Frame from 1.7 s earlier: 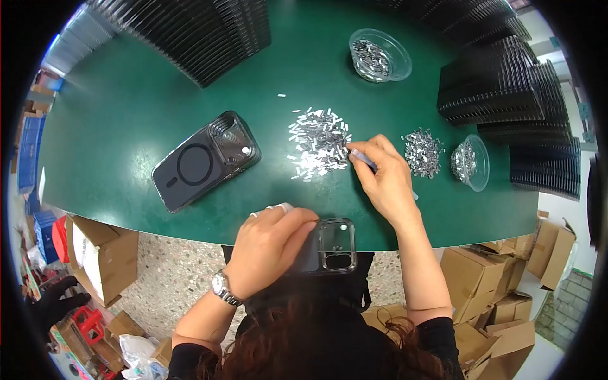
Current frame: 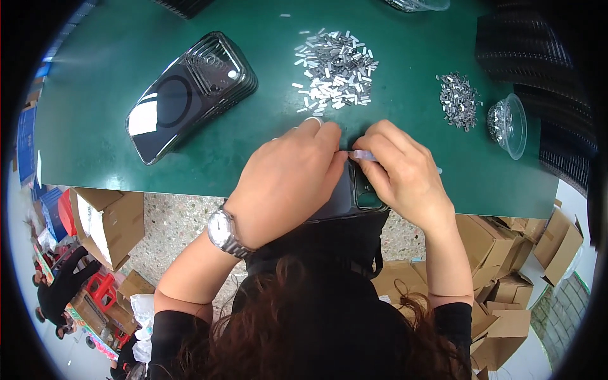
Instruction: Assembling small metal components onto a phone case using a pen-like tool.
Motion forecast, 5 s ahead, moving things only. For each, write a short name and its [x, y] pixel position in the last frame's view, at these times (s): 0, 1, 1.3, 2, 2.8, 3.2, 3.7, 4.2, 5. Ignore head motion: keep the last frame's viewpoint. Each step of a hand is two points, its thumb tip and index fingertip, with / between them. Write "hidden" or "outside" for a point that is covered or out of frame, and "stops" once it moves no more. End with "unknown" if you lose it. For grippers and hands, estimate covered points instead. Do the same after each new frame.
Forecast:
light blue pen-like tool: [372, 158] [407, 164] [451, 157] [450, 148] [389, 168] [379, 159] [411, 168] [403, 187] [426, 164]
dark phone case with ring: [333, 190] [346, 186] [346, 180] [345, 182] [340, 184] [342, 189] [347, 188] [334, 201] [158, 104]
left hand: [337, 157]/[323, 152] [327, 159]/[329, 151] [327, 161]/[336, 152] [327, 160]/[335, 152] [339, 154]/[333, 151] [343, 154]/[331, 153] [344, 158]/[331, 155] [339, 210]/[336, 180] [203, 124]/[175, 52]
right hand: [361, 159]/[366, 148] [375, 160]/[379, 138] [439, 147]/[443, 124] [439, 142]/[439, 134] [369, 168]/[370, 156] [366, 158]/[367, 149] [367, 161]/[366, 144] [364, 185]/[371, 164] [392, 139]/[392, 126]

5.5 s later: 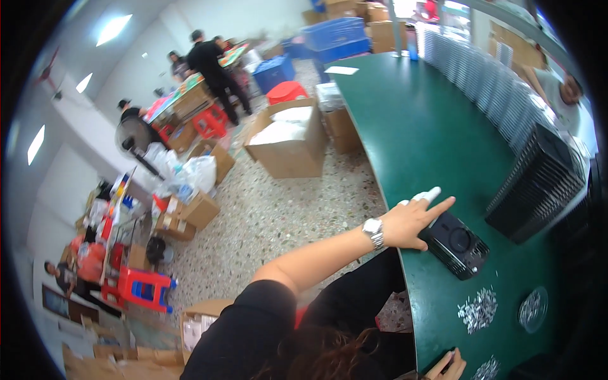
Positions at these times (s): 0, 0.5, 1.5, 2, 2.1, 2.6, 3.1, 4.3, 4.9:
light blue pen-like tool: [447, 363] hidden hidden [296, 123] [271, 104] [246, 92] [232, 86] [132, 107] [102, 111]
left hand: [422, 245]/[448, 197] [306, 269]/[306, 262] [213, 220]/[215, 225] [187, 225]/[190, 229] [191, 236]/[194, 243] [174, 140]/[175, 144] [196, 150]/[197, 153] [129, 116]/[126, 118] [128, 117]/[126, 119]
right hand: [449, 352]/[453, 350] [462, 351]/[466, 378] [316, 105]/[306, 114] [295, 123]/[300, 123] [270, 105]/[273, 106] [280, 121]/[285, 120] [232, 86]/[233, 86] [135, 107]/[132, 106] [104, 112]/[102, 111]

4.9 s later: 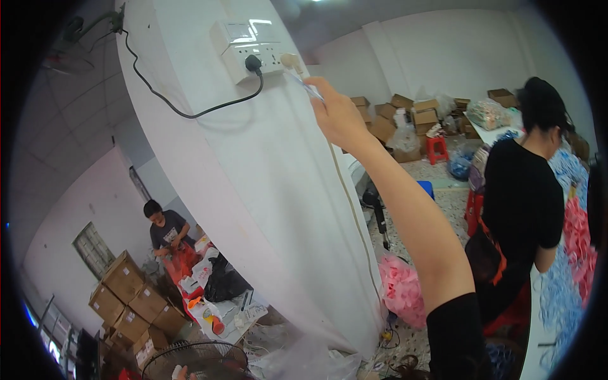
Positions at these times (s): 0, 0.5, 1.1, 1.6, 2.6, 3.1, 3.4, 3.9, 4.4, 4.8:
light blue pen-like tool: [307, 87] [276, 67] [385, 290] outside outside outside [117, 371] [109, 362] [100, 368] [100, 369]
left hand: [192, 373]/[182, 365] outside outside unknown
right hand: [314, 100]/[308, 84] [286, 80]/[277, 68] [386, 297]/[386, 284] outside outside outside [117, 373]/[118, 372] [108, 363]/[110, 363] [100, 370]/[100, 368] [100, 370]/[100, 368]

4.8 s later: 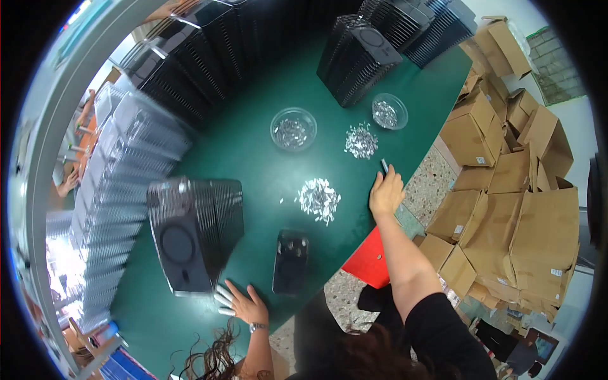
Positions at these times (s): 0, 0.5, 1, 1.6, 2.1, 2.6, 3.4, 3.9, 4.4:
light blue pen-like tool: [386, 169] [392, 169] hidden hidden hidden hidden [378, 194] hidden hidden
left hand: [247, 286]/[223, 280] [253, 285]/[228, 281] [249, 306]/[229, 314] [244, 274]/[222, 284] [245, 285]/[223, 297] [242, 309]/[226, 315] [491, 234]/[498, 221] outside [339, 56]/[294, 45]
right hand: [381, 177]/[391, 169] [386, 174]/[394, 166] [352, 239]/[352, 241] [291, 291]/[286, 293] [309, 268]/[302, 271] [339, 229]/[328, 225] [380, 199]/[377, 191] [354, 197]/[352, 188] [352, 199]/[348, 194]

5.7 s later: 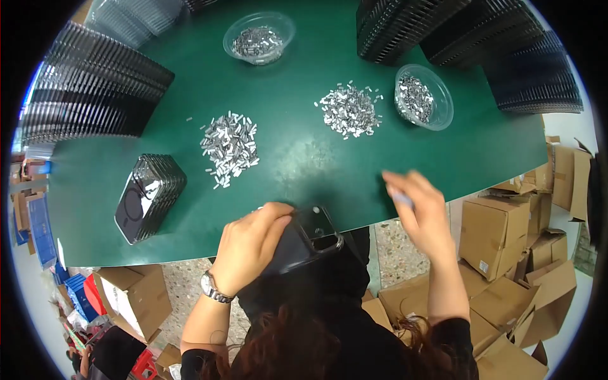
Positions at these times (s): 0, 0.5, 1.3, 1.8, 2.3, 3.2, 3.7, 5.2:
light blue pen-like tool: [403, 199] [377, 155] [388, 147] [372, 154] [325, 217] [341, 207] [333, 206] [275, 161]
dark phone case with ring: [293, 241] [293, 240] [293, 239] [294, 239] [296, 238] [289, 239] [288, 236] [266, 244]
left hand: [278, 218]/[279, 207] [292, 217]/[291, 214] [293, 217]/[291, 214] [293, 210]/[293, 210] [294, 209]/[290, 208] [286, 218]/[279, 214] [286, 215]/[277, 211] [256, 222]/[254, 220]
right hand: [387, 202]/[382, 183] [370, 157]/[360, 137] [371, 147]/[371, 139] [357, 160]/[360, 156] [317, 216]/[319, 208] [313, 217]/[305, 200] [310, 214]/[306, 196] [275, 165]/[273, 158]

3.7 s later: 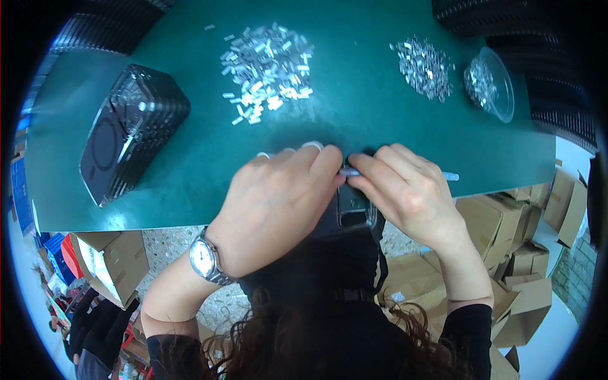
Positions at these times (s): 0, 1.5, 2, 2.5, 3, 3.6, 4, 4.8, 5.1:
light blue pen-like tool: [394, 175] [328, 101] [346, 173] [345, 178] [369, 169] [364, 191] [361, 159] [357, 120] [363, 132]
dark phone case with ring: [328, 204] [299, 213] [297, 211] [297, 214] [301, 213] [285, 239] [207, 186] [120, 74] [120, 74]
left hand: [331, 177]/[321, 170] [289, 181]/[285, 178] [282, 179]/[280, 174] [283, 185]/[289, 174] [291, 179]/[289, 175] [276, 238]/[280, 197] [220, 272]/[174, 144] [158, 73]/outside unknown
right hand: [360, 179]/[363, 156] [328, 108]/[325, 98] [326, 180]/[322, 174] [328, 177]/[329, 175] [332, 181]/[323, 155] [322, 199]/[315, 180] [346, 125]/[322, 91] [310, 145]/[287, 125] [306, 155]/[277, 138]

